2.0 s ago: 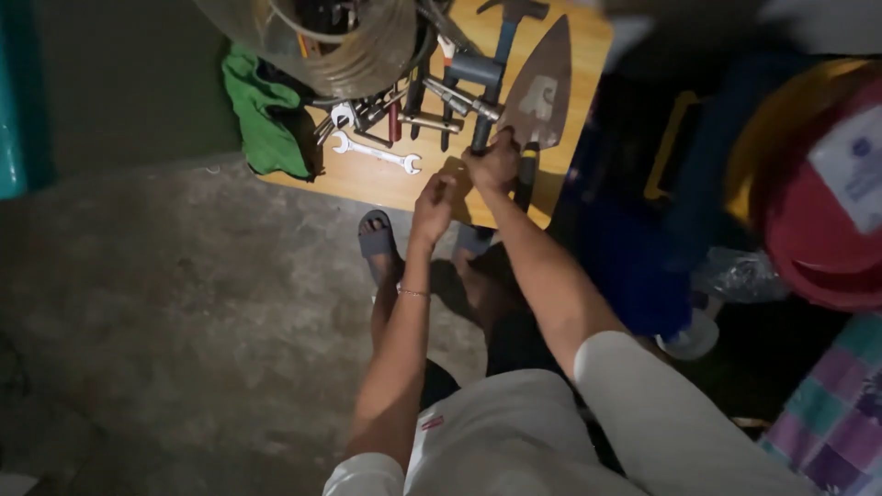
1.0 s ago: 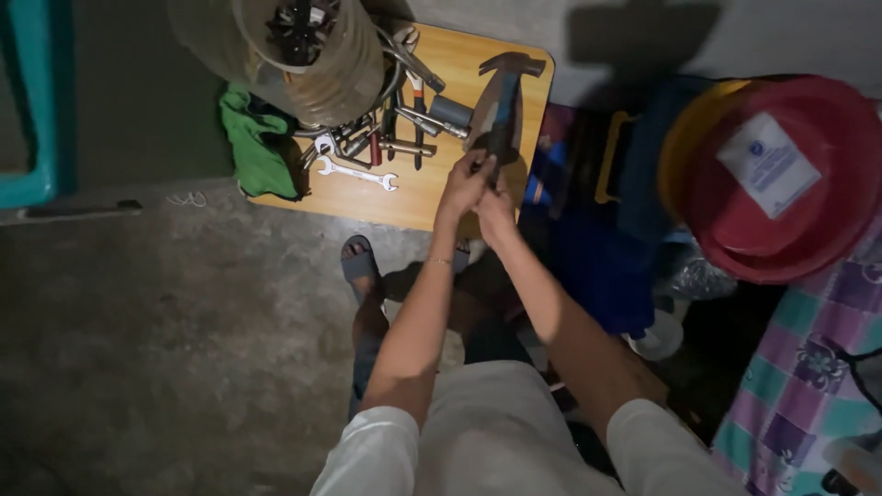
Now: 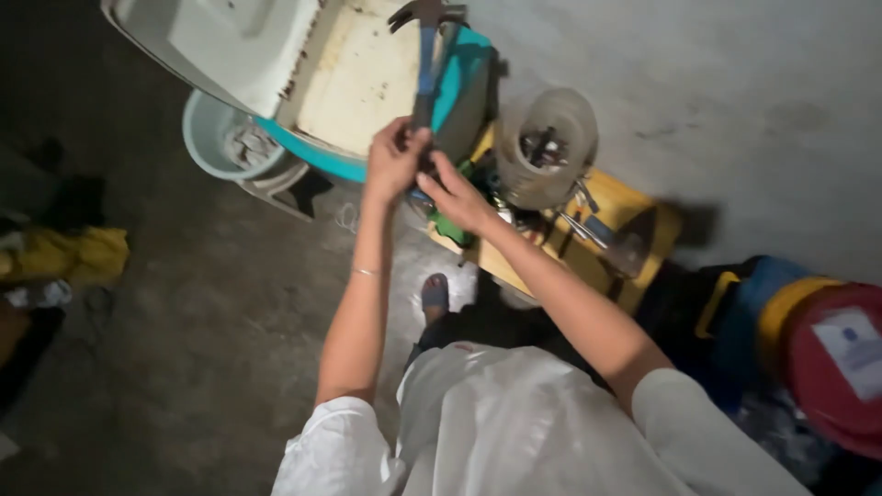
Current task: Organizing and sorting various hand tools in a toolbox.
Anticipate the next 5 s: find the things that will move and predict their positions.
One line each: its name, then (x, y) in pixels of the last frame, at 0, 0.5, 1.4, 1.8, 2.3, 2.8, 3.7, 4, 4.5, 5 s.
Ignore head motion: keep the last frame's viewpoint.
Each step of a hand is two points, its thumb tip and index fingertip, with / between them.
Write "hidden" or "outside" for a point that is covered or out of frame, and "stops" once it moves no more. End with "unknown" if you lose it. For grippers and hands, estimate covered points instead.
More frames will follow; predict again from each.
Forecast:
claw hammer with blue and black handle: (426, 76) (389, 77) (368, 48) stops
trowel with black and yellow handle: (630, 251) (630, 251) (630, 251) (630, 251) (630, 251) (630, 251) (588, 213) (557, 152) (408, 105) (417, 127)
clear plastic jug holding small hardware: (546, 146) (546, 146) (546, 146) (546, 146) (507, 116) (510, 112) (488, 98) stops
left hand: (430, 136)/(419, 126) (383, 108)/(387, 106) (380, 102)/(378, 99) (415, 75)/(418, 73) (473, 127)/(458, 122) (471, 141)/(462, 118) (433, 147)/(431, 151) (434, 152)/(436, 153) (425, 160)/(429, 160) (421, 159)/(416, 149)
right hand: (427, 173)/(433, 140) (374, 134)/(386, 111) (457, 94)/(441, 104) (529, 126)/(523, 128) (529, 142)/(543, 141) (562, 206)/(564, 203) (552, 272)/(562, 279) (536, 239)/(546, 238) (414, 179)/(415, 181) (433, 163)/(439, 161)

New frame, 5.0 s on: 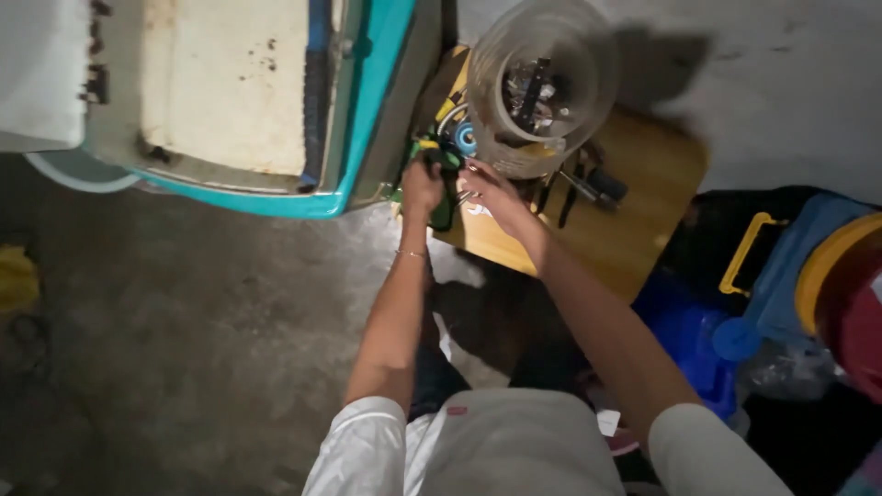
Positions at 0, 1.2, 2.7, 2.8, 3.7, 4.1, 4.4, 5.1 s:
trowel with black and yellow handle: (430, 121) hidden (453, 97) stops
clear plastic jug holding small hardware: (540, 90) (529, 75) (701, 167) stops
pliers with yellow and black handles: hidden hidden (509, 131) (509, 131) (509, 131) (529, 140) (562, 151) outside
left hand: (440, 161)/(430, 146) (471, 95)/(457, 59) (587, 180)/(582, 165) (547, 175)/(547, 168) (496, 171)/(492, 163) (505, 153)/(495, 149) (553, 174)/(551, 175) (337, 80)/(274, 80)
right hand: (465, 176)/(466, 163) (584, 109)/(598, 69) (629, 260)/(632, 267) (608, 249)/(604, 249) (515, 150)/(515, 151) (549, 162)/(547, 174) (563, 209)/(556, 210) (335, 142)/(332, 93)

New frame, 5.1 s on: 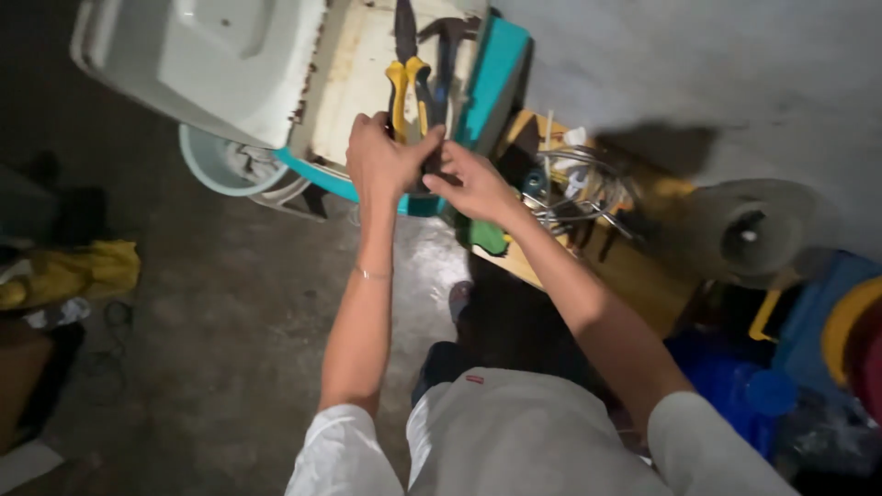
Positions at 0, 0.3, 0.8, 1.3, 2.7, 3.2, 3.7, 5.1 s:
pliers with yellow and black handles: (408, 76) (405, 103) (407, 108) (381, 100) stops
small silver open-end wrench: (515, 240) (515, 240) (515, 240) (515, 240) (518, 268) (527, 248) (534, 205) (354, 119)
left hand: (446, 132)/(403, 130) (424, 147)/(379, 140) (430, 159)/(386, 131) (550, 204)/(549, 184) (532, 273)/(523, 274) (529, 264)/(521, 263) (526, 224)/(525, 219) (352, 155)/(344, 135)
right hand: (431, 174)/(433, 144) (427, 146)/(435, 119) (537, 151)/(529, 142) (598, 227)/(600, 223) (569, 272)/(578, 256) (568, 244)/(571, 240) (532, 229)/(526, 227) (557, 99)/(555, 95)

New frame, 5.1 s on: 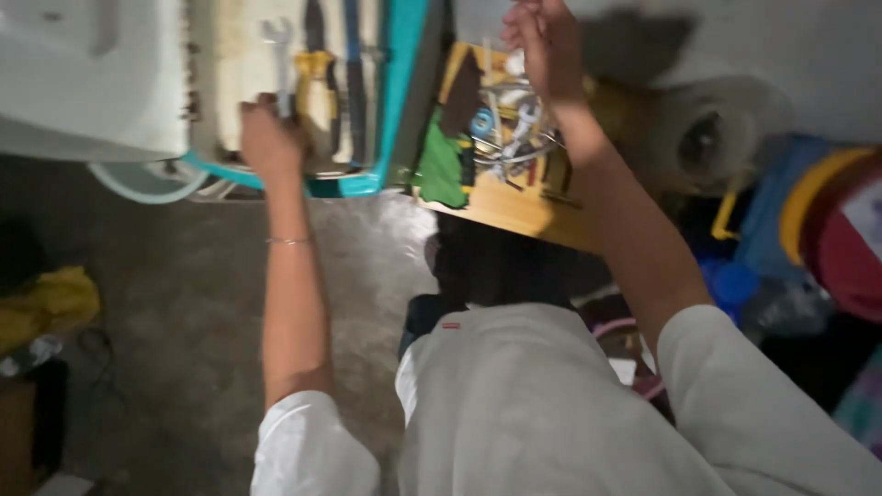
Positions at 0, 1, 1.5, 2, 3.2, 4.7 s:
Y-shaped socket wrench: (547, 124) (547, 124) (548, 117) (569, 99) (291, 32) (309, 44)
left hand: (290, 121)/(274, 99) (524, 169)/(524, 161) (528, 140)/(514, 117) (525, 114)/(516, 106) (252, 93)/(252, 80) (272, 102)/(271, 89)
right hand: (521, 11)/(517, 6) (552, 150)/(560, 135) (552, 133)/(557, 130) (602, 115)/(607, 116) (371, 51)/(370, 31) (371, 58)/(370, 45)

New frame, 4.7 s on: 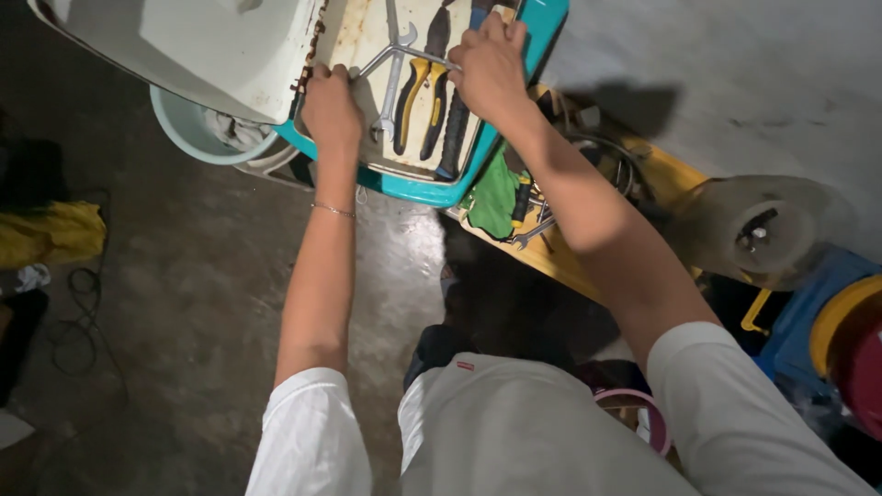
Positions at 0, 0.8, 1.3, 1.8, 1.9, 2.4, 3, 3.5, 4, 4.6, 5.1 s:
large silver open-end wrench: (537, 229) (537, 229) (520, 217) (513, 224) (512, 224) (517, 232) (522, 218) (518, 146) (318, 112) (356, 128) (373, 131)
Y-shaped socket wrench: (394, 47) (343, 52) (343, 52) (343, 52) (343, 52) (343, 52) (343, 52) (343, 52) (378, 76) (465, 114) (455, 108)
left hand: (341, 94)/(343, 81) (524, 185)/(524, 164) (499, 232)/(494, 223) (489, 245)/(487, 242) (490, 246)/(488, 249) (499, 253)/(492, 248) (502, 246)/(498, 238) (502, 192)/(493, 179) (334, 146)/(320, 139) (360, 134)/(344, 131) (368, 149)/(354, 142)
right hand: (451, 75)/(453, 62) (571, 137)/(575, 120) (543, 217)/(537, 210) (534, 239)/(515, 227) (535, 242)/(515, 228) (506, 268)/(501, 255) (498, 264)/(499, 251) (520, 149)/(514, 137) (414, 101)/(415, 78) (520, 112)/(517, 98) (502, 112)/(505, 98)

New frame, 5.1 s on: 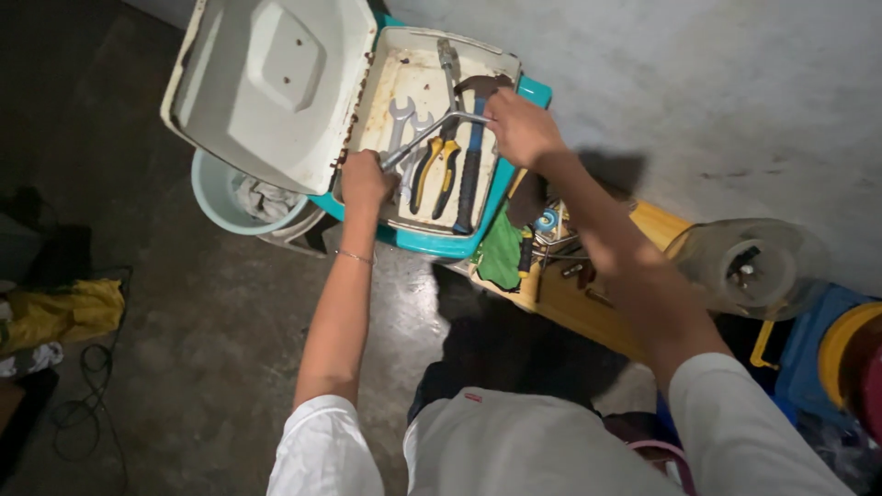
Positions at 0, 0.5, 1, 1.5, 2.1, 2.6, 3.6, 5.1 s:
Y-shaped socket wrench: (453, 114) (435, 125) (425, 134) (416, 151) (440, 141) stops
Y-shaped socket wrench: (568, 245) (568, 245) (568, 245) (568, 245) (568, 245) (568, 245) (560, 248) (552, 191)
left hand: (388, 175)/(377, 170) (392, 172)/(380, 157) (377, 158)/(383, 151) (374, 164)/(378, 163) (416, 166)/(411, 146) (555, 183)/(559, 141) (532, 280)/(532, 267) (499, 219)/(504, 198)
right hand: (490, 126)/(491, 116) (465, 141)/(463, 132) (448, 162)/(443, 139) (439, 173)/(428, 167) (475, 165)/(479, 148) (596, 178)/(619, 144) (603, 272)/(598, 253) (602, 243)/(605, 227)

